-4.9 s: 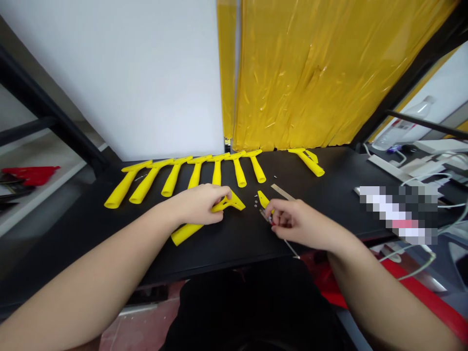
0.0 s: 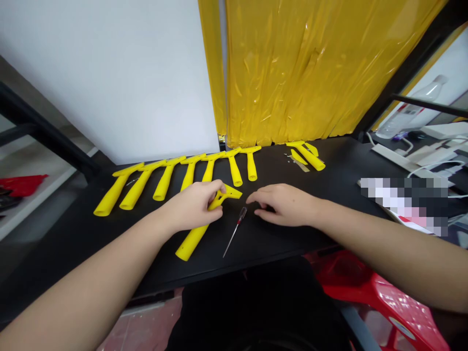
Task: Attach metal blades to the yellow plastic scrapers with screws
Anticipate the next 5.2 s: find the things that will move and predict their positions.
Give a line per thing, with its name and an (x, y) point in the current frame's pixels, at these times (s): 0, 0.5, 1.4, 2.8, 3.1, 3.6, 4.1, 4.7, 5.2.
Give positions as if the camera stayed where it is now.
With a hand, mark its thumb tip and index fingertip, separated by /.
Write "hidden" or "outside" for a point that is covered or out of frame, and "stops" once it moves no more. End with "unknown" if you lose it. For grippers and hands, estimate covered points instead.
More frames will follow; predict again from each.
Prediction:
yellow plastic scraper: (205, 220) (225, 205) (279, 161) (285, 158) stops
left hand: (219, 208)/(224, 198) (228, 187)/(221, 174) (229, 205)/(232, 202) (228, 207)/(232, 208) stops
right hand: (259, 208)/(248, 203) (222, 215)/(217, 199) (278, 165)/(276, 156) (284, 158)/(283, 154) (284, 158)/(285, 153) (297, 152)/(299, 150) (290, 163)/(290, 157) (291, 160)/(294, 156) (287, 166)/(291, 159)

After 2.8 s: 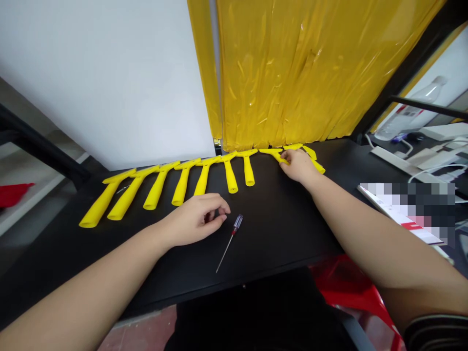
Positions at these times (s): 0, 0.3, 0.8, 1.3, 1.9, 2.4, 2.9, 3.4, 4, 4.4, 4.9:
right hand: (282, 163)/(281, 158) (282, 162)/(283, 156) (295, 156)/(297, 154) (289, 167)/(288, 161) (289, 165)/(293, 160) (285, 171)/(289, 163) (286, 171)/(289, 165) (292, 163)/(295, 160) (292, 161)/(285, 157) (285, 167)/(291, 165) (283, 166)/(291, 167)

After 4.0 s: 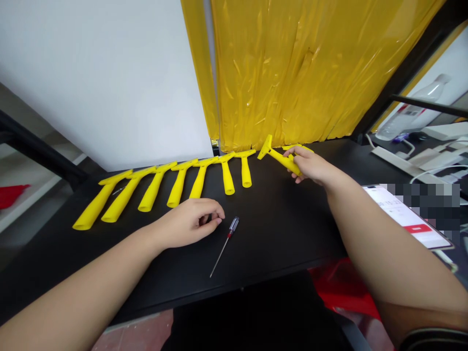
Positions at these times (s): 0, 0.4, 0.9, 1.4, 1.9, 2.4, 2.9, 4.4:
small screwdriver: (225, 245) (225, 245) (225, 245) (225, 245) (225, 245) (225, 245) (225, 245) (244, 244)
yellow plastic scraper: (246, 170) (246, 170) (246, 170) (246, 170) (246, 170) (246, 170) (248, 172) (204, 201)
left hand: (220, 220)/(222, 223) (220, 220)/(222, 223) (220, 220)/(222, 223) (219, 220)/(222, 223) (220, 220)/(222, 223) (220, 213)/(228, 209) (231, 208)/(237, 191) (218, 202)/(209, 192)
right hand: (290, 161)/(283, 158) (283, 168)/(289, 166) (281, 167)/(289, 168) (301, 161)/(309, 160) (284, 171)/(283, 165) (247, 184)/(242, 169) (251, 185)/(248, 180) (255, 241)/(252, 241)

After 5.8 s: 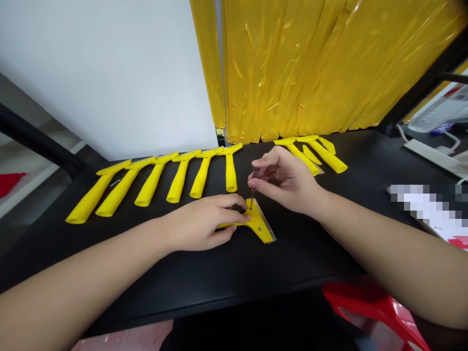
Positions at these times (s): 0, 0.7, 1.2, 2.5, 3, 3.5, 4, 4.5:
right hand: (251, 186)/(254, 171) (253, 175)/(261, 168) (255, 162)/(261, 170) (259, 160)/(262, 168) (256, 166)/(259, 169) (257, 160)/(258, 170) (259, 155)/(254, 173) (265, 146)/(256, 164)

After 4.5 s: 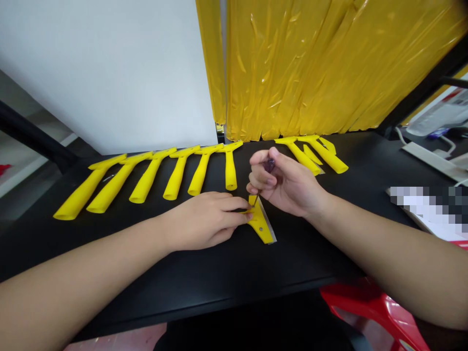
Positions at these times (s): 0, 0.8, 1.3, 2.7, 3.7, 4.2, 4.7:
small screwdriver: (263, 182) (263, 201) (265, 204) (267, 200) (268, 201) (266, 200) (276, 179)
yellow plastic scraper: (229, 220) (227, 211) stops
right hand: (269, 142)/(260, 161) (273, 185)/(278, 191) (269, 210)/(276, 198) (267, 169)/(270, 191) (269, 169)/(262, 192) (270, 170)/(263, 186) (282, 127)/(274, 160)

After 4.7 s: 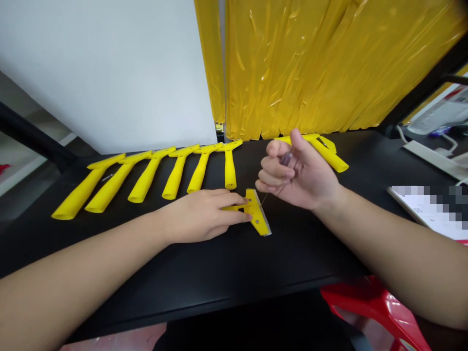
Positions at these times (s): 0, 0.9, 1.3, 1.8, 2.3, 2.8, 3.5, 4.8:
small screwdriver: (275, 178) (282, 188) (284, 189) (284, 189) (283, 178) (284, 191) (284, 190) (280, 193)
yellow plastic scraper: (225, 212) (229, 207) (231, 209) (231, 208) (230, 209) (235, 203) stops
metal blade: (264, 214) (268, 209) (269, 210) (272, 210) (277, 194) (286, 209) stops
left hand: (232, 219)/(252, 220) (240, 217)/(251, 213) (239, 217)/(251, 213) (240, 217)/(251, 213) (239, 217)/(251, 215) (237, 215)/(257, 211) (235, 212)/(258, 207) (239, 213)/(253, 208)
right hand: (281, 125)/(273, 159) (257, 193)/(254, 187) (258, 193)/(256, 188) (258, 191)/(258, 187) (273, 181)/(269, 177) (263, 190)/(252, 180) (259, 184)/(254, 180) (251, 196)/(254, 183)

